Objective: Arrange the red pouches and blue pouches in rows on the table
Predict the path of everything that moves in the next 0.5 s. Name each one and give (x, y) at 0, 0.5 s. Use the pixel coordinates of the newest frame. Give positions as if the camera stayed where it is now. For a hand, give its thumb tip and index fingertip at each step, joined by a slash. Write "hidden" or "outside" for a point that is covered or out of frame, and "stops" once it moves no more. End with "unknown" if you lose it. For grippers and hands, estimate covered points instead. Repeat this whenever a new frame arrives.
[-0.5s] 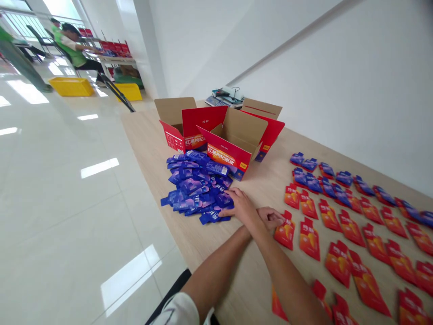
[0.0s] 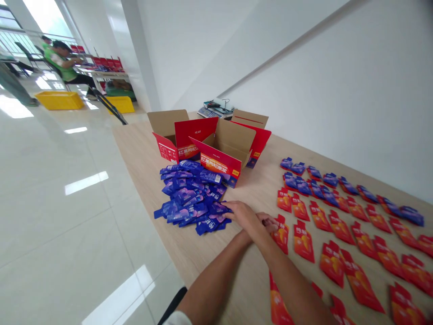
blue pouch: (219, 209) (252, 202)
right hand: (224, 214)/(218, 204) (264, 202)/(253, 199)

